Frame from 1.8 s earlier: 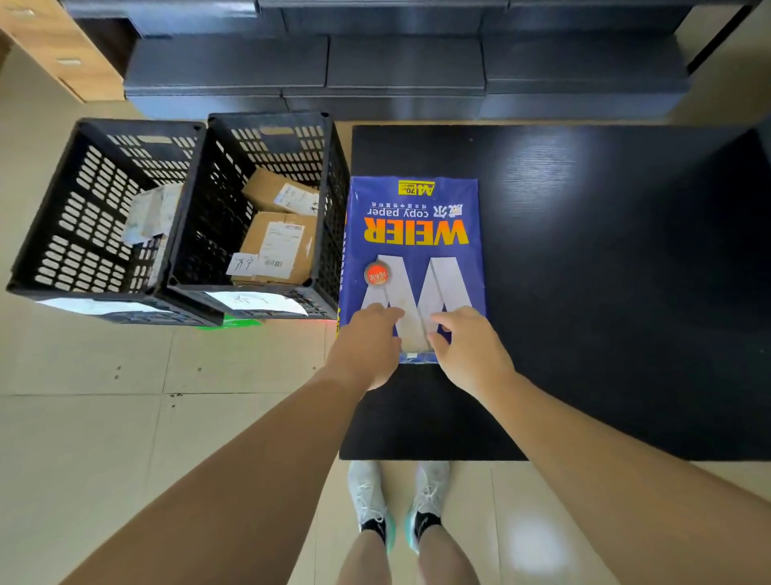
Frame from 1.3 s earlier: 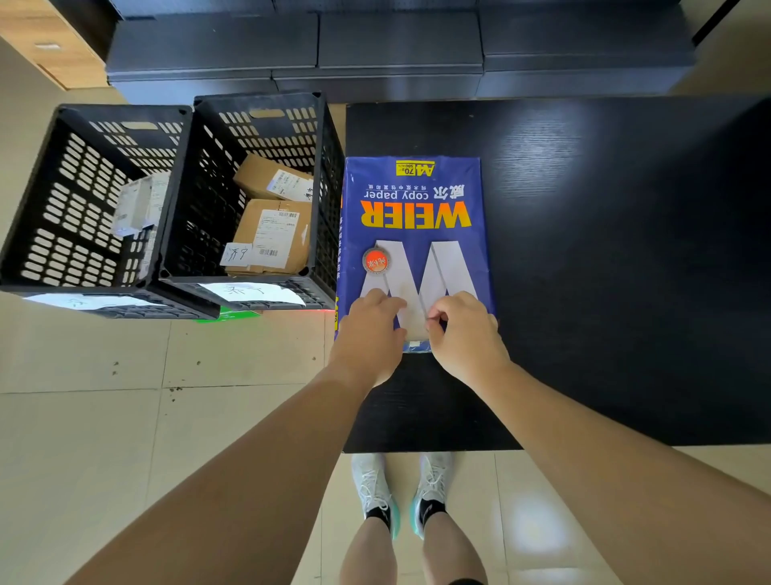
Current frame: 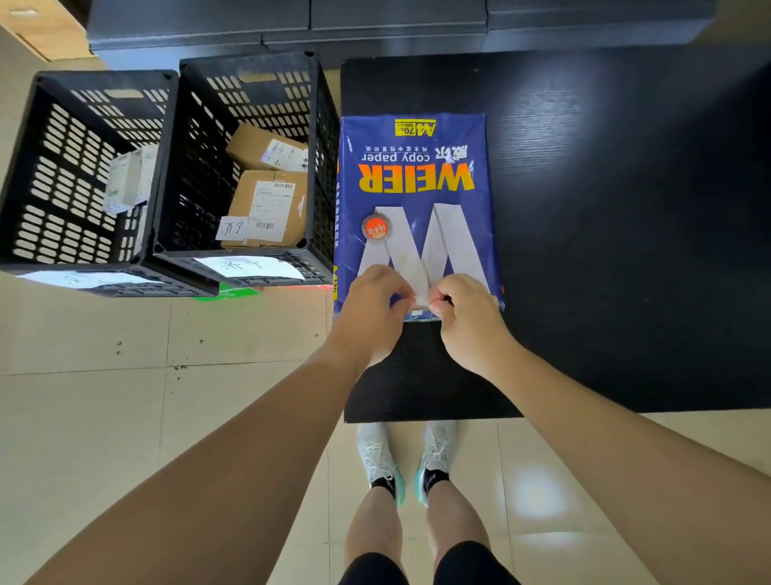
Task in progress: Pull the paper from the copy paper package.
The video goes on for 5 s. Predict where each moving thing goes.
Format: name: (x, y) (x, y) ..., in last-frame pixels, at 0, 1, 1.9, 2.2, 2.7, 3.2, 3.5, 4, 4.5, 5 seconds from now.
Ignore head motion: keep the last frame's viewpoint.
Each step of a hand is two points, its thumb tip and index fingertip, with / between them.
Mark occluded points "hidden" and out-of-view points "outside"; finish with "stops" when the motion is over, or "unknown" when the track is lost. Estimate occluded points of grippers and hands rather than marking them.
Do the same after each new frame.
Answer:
left hand: (405, 295)/(411, 295) (408, 319)/(410, 327) (404, 306)/(400, 315) (405, 280)/(412, 294) (406, 279)/(410, 296) (405, 280)/(405, 294) (406, 280)/(410, 293) (405, 280)/(407, 293) (404, 283)/(407, 293) (406, 294)/(411, 303)
right hand: (433, 306)/(432, 304) (433, 345)/(443, 338) (438, 343)/(446, 341) (491, 325)/(484, 327) (500, 314)/(493, 311) (497, 306)/(495, 305) (495, 309)/(491, 320) (494, 310)/(492, 316) (498, 305)/(493, 311) (497, 323)/(494, 328)

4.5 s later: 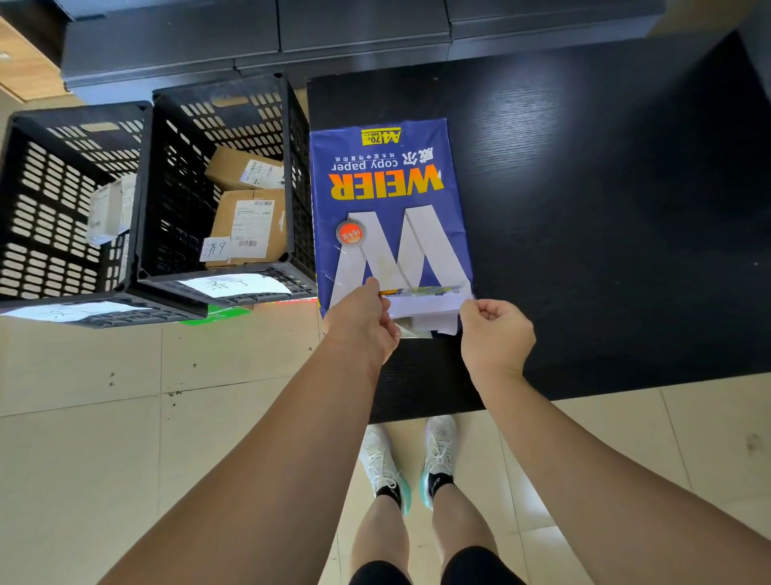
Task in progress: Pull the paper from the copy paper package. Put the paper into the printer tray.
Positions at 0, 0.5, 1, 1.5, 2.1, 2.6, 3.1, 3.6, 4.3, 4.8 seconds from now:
stack of white paper: (428, 305) (429, 319) (417, 344) (410, 350) (411, 354) (411, 359) (413, 395) (501, 550) outside hidden
left hand: (382, 286)/(386, 295) (383, 295)/(390, 304) (355, 336)/(356, 343) (351, 367)/(348, 384) (357, 361)/(365, 366) (360, 362)/(367, 374) (361, 417)/(367, 412) outside outside outside
right hand: (473, 299)/(470, 305) (474, 316)/(473, 321) (485, 356)/(483, 360) (479, 353)/(475, 364) (473, 351)/(469, 359) (474, 351)/(474, 369) (490, 409)/(482, 414) outside outside outside

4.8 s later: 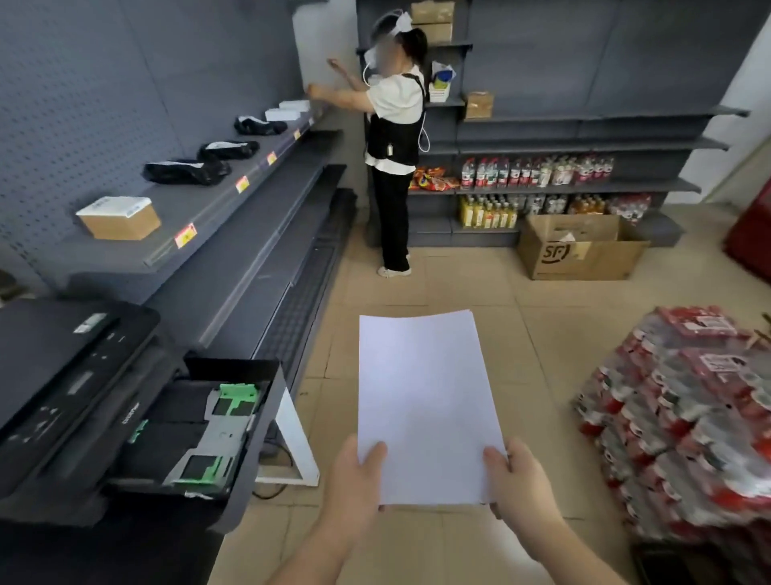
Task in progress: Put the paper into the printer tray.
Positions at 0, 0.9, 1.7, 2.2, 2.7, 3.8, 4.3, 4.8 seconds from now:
stack of white paper: (428, 408) (302, 327) (212, 414) (203, 421) (200, 424) (198, 427) stops
left hand: (380, 447)/(386, 448) (294, 360)/(296, 360) (210, 441)/(214, 444) (200, 445)/(199, 441) (191, 447)/(194, 443) (208, 458)/(200, 460) (211, 466)/(195, 475) (197, 453)/(186, 453)
right hand: (493, 455)/(494, 471) (353, 320)/(353, 324) (248, 379)/(248, 384) (236, 386)/(239, 391) (231, 387)/(234, 393) (243, 391)/(244, 395) (244, 395)/(244, 393) (234, 392)/(234, 397)

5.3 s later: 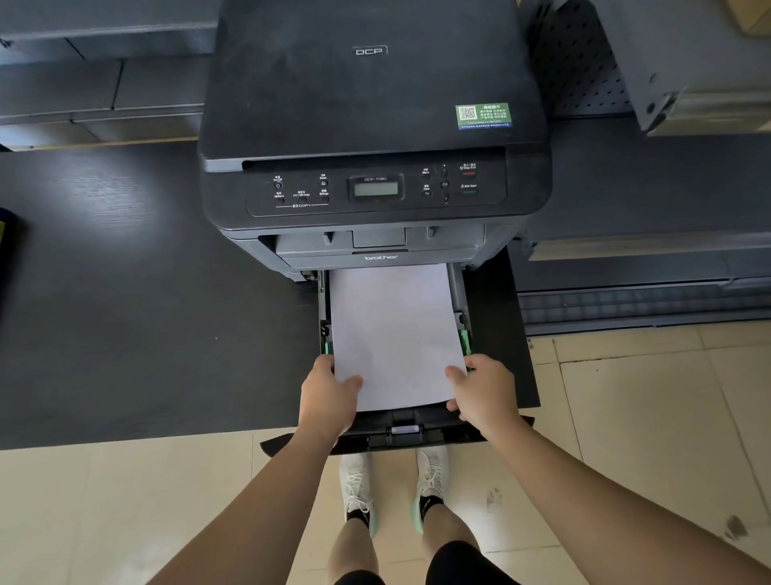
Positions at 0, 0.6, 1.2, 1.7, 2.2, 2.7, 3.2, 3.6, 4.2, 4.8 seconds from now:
black printer paper tray: (395, 364) (395, 364) (395, 364) (395, 364) (395, 364) (395, 364) (395, 364) (395, 364) (396, 358) (389, 311)
left hand: (354, 377)/(346, 364) (353, 404)/(338, 354) (368, 395)/(369, 406) (322, 368)/(318, 354) (326, 374)/(326, 368) (321, 373)/(327, 366) (321, 371)/(326, 364) (295, 423)/(269, 387) (301, 457)/(276, 432) (301, 343)/(294, 342)
right hand: (454, 368)/(453, 371) (449, 396)/(460, 356) (443, 389)/(448, 399) (464, 358)/(471, 354) (464, 364)/(468, 364) (462, 363)/(464, 361) (456, 363)/(465, 359) (503, 401)/(505, 371) (498, 449)/(506, 411) (480, 335)/(495, 316)

